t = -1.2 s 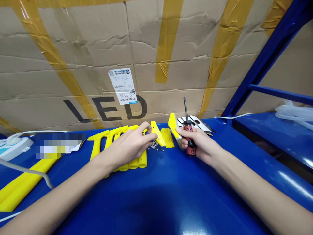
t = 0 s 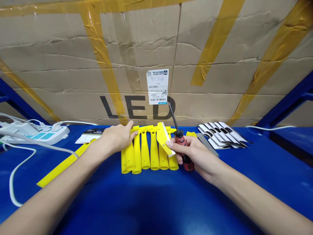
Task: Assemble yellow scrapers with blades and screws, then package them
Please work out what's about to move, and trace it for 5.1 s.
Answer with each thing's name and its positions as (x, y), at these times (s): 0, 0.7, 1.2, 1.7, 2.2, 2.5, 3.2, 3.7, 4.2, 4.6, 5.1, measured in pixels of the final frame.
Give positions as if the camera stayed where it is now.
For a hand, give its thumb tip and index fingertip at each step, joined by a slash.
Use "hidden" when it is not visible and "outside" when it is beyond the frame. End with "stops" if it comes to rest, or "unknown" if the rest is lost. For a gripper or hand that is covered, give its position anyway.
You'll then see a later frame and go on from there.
red and black screwdriver: (182, 145) (204, 148) (237, 141) (240, 134) (225, 140) (223, 143) (175, 147) (149, 150) (221, 129) (248, 135) (242, 139)
yellow scraper handle: (129, 151) (142, 150) (158, 148) stops
yellow clamp plate: (164, 138) (183, 140) (206, 133) (209, 135) (203, 135) (203, 141) hidden hidden hidden hidden hidden
metal scraper blade: (169, 138) (189, 140) (215, 132) (224, 136) (213, 144) (212, 145) hidden hidden hidden hidden hidden
yellow scraper handle: (65, 165) (65, 165) (65, 165) (65, 165) (65, 165) (65, 165) (65, 165) (74, 172) (153, 142) (220, 177) (228, 177)
black and white card sleeve: (91, 136) (91, 136) (91, 136) (91, 136) (91, 136) (91, 136) (91, 136) (97, 135) (179, 127) (247, 180) (265, 187)
yellow scraper with card sleeve: (64, 167) (64, 167) (64, 167) (64, 167) (64, 167) (64, 167) (64, 167) (108, 156) (165, 140) (219, 183) (220, 198)
left hand: (139, 130)/(132, 129) (151, 127)/(142, 127) (208, 135)/(205, 135) (207, 132)/(208, 135) (205, 138)/(202, 134) (205, 135)/(201, 135) (135, 137)/(134, 139) (92, 150)/(91, 136) (158, 143)/(163, 134) (215, 179)/(223, 176) (232, 186)/(229, 173)
right hand: (164, 143)/(172, 149) (185, 144)/(193, 151) (216, 139)/(220, 145) (223, 142)/(235, 145) (216, 145)/(231, 150) (215, 146)/(230, 151) (162, 150)/(170, 149) (136, 151)/(146, 151) (206, 126)/(210, 126) (232, 131)/(234, 133) (227, 133)/(228, 137)

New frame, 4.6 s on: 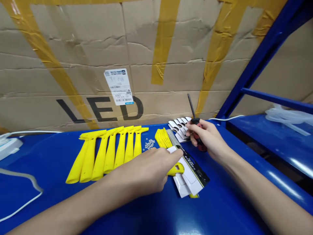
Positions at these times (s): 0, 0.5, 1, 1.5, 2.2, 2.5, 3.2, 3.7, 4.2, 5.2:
red and black screwdriver: (197, 128) (194, 132) (194, 133) (196, 132) (221, 125) (224, 127) (252, 119) (226, 124) (190, 134) (193, 137)
yellow scraper handle: (166, 170) (168, 169) (147, 138) (162, 129) (179, 123) (186, 107) (215, 98) (185, 113) (130, 156) (121, 165)
black and white card sleeve: (190, 168) (199, 172) (167, 141) (171, 145) (150, 124) (160, 126) (207, 121) (201, 121) (192, 121) (192, 121)
yellow clamp plate: hidden hidden hidden hidden (205, 126) (207, 118) (232, 110) (206, 120) (168, 136) (146, 130)
metal scraper blade: hidden hidden hidden hidden hidden hidden hidden hidden (174, 133) (149, 128)
yellow scraper with card sleeve: (172, 175) (171, 189) (169, 189) stops
left hand: (167, 172)/(174, 169) (177, 176)/(178, 164) (158, 141)/(168, 124) (168, 169)/(176, 137) (159, 139)/(152, 115) (170, 140)/(158, 121) (216, 127)/(200, 116) (188, 128)/(181, 126) (170, 143)/(174, 140) (147, 137)/(144, 136)
right hand: (185, 125)/(188, 128) (182, 128)/(184, 132) (176, 133)/(179, 134) (177, 133)/(181, 136) (202, 122)/(209, 126) (207, 117)/(208, 117) (232, 106)/(240, 112) (205, 118)/(209, 122) (174, 135)/(174, 135) (192, 136)/(189, 136)

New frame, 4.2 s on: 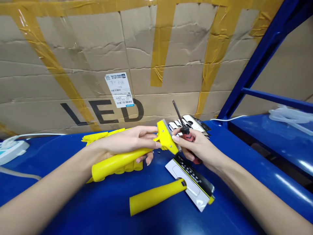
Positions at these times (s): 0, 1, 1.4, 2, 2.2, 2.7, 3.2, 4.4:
yellow scraper handle: (128, 157) (121, 167) (121, 171) (129, 171) (127, 172) (128, 175) stops
yellow clamp plate: (166, 138) (145, 132) (146, 132) (144, 131) (144, 131) (147, 132) (148, 133) (148, 135)
metal scraper blade: (172, 134) (148, 130) (149, 129) (147, 129) (148, 130) (150, 129) (150, 131) (151, 132)
left hand: (167, 145)/(172, 141) (146, 139)/(143, 138) (148, 140)/(147, 133) (148, 139)/(141, 127) (148, 140)/(141, 128) (151, 141)/(143, 128) (151, 141)/(144, 128) (150, 142)/(142, 128)
right hand: (172, 136)/(173, 137) (190, 137)/(187, 137) (190, 129)/(189, 137) (190, 132)/(194, 128) (196, 125)/(195, 119) (202, 122)/(198, 117) (199, 125)/(197, 120) (200, 125)/(196, 123)

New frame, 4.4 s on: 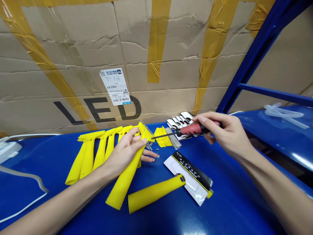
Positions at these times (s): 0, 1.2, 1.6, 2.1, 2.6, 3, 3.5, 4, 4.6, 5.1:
red and black screwdriver: (190, 130) (188, 132) (187, 129) (189, 126) (194, 124) (195, 122) (190, 125) (189, 129) (189, 125) (187, 123)
yellow scraper handle: (128, 172) (128, 173) (127, 173) (127, 173) (132, 166) (128, 173) (128, 171) (130, 172) stops
yellow clamp plate: (146, 132) (145, 132) (145, 133) (149, 131) (160, 140) (149, 135) (148, 135) stops
metal scraper blade: (149, 129) (147, 129) (148, 129) (150, 124) (161, 135) (152, 131) (151, 132) stops
left hand: (148, 139)/(139, 126) (147, 138)/(138, 127) (147, 139)/(136, 127) (151, 139)/(146, 129) (155, 148)/(160, 138) (153, 140)/(147, 132) (152, 139)/(144, 135) stops
right hand: (197, 120)/(194, 118) (197, 119)/(192, 117) (195, 121)/(196, 115) (197, 121)/(199, 116) (201, 118)/(204, 114) (203, 115)/(207, 113) (198, 116)/(201, 115) (199, 114)/(200, 126) (202, 117)/(199, 115) (202, 117)/(199, 113)

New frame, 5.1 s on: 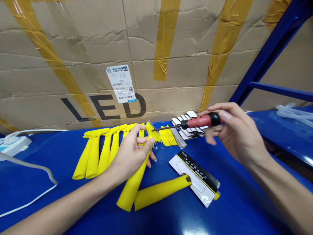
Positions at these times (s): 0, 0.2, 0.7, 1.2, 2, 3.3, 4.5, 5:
red and black screwdriver: (196, 123) (197, 124) (198, 125) (197, 124) (198, 125) (200, 125) (200, 122) (193, 132)
yellow scraper handle: (136, 172) (137, 172) (138, 173) (137, 172) (138, 171) (137, 172) (147, 142) (144, 142)
yellow clamp plate: (153, 133) (152, 133) (153, 133) (154, 134) (155, 134) (157, 135) (160, 137) (159, 137)
metal scraper blade: (155, 129) (155, 130) (155, 130) (156, 130) (157, 131) (160, 133) (164, 134) (165, 136)
left hand: (156, 139)/(150, 132) (156, 139)/(150, 132) (158, 139)/(151, 131) (158, 138)/(151, 131) (159, 138)/(151, 133) (160, 139)/(154, 137) (154, 144)/(159, 143) (149, 143)/(153, 141)
right hand: (212, 116)/(210, 112) (211, 120)/(209, 111) (211, 120)/(210, 110) (209, 121)/(210, 109) (209, 122)/(209, 113) (209, 120)/(213, 109) (209, 116)/(212, 118) (195, 138)/(186, 125)

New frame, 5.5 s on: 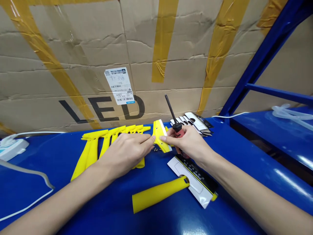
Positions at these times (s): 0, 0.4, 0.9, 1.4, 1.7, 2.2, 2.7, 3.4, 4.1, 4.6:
red and black screwdriver: (179, 133) (175, 132) (144, 131) (161, 132) (187, 122) (184, 129) (178, 129) (176, 130) (177, 131) (180, 129)
yellow scraper handle: (142, 148) (122, 140) (96, 158) (105, 145) stops
yellow clamp plate: (161, 136) (156, 130) (127, 131) (143, 135) (159, 126) (170, 133) hidden hidden hidden hidden
metal scraper blade: (166, 134) (161, 130) (132, 131) (147, 133) (177, 129) (179, 139) (177, 141) hidden hidden hidden
left hand: (151, 144)/(152, 146) (134, 134)/(139, 124) (108, 138)/(109, 132) (143, 132)/(141, 129) (161, 125)/(159, 123) (173, 130)/(169, 128) (158, 133)/(159, 126) (155, 138)/(159, 134) (156, 137)/(160, 134) (161, 142)/(162, 142)
right hand: (158, 139)/(167, 138) (153, 131)/(162, 132) (122, 132)/(133, 133) (140, 136)/(149, 137) (172, 131)/(181, 130) (179, 138)/(187, 136) (173, 136)/(178, 136) (169, 138)/(177, 138) (170, 139)/(178, 138) (169, 135)/(174, 136)

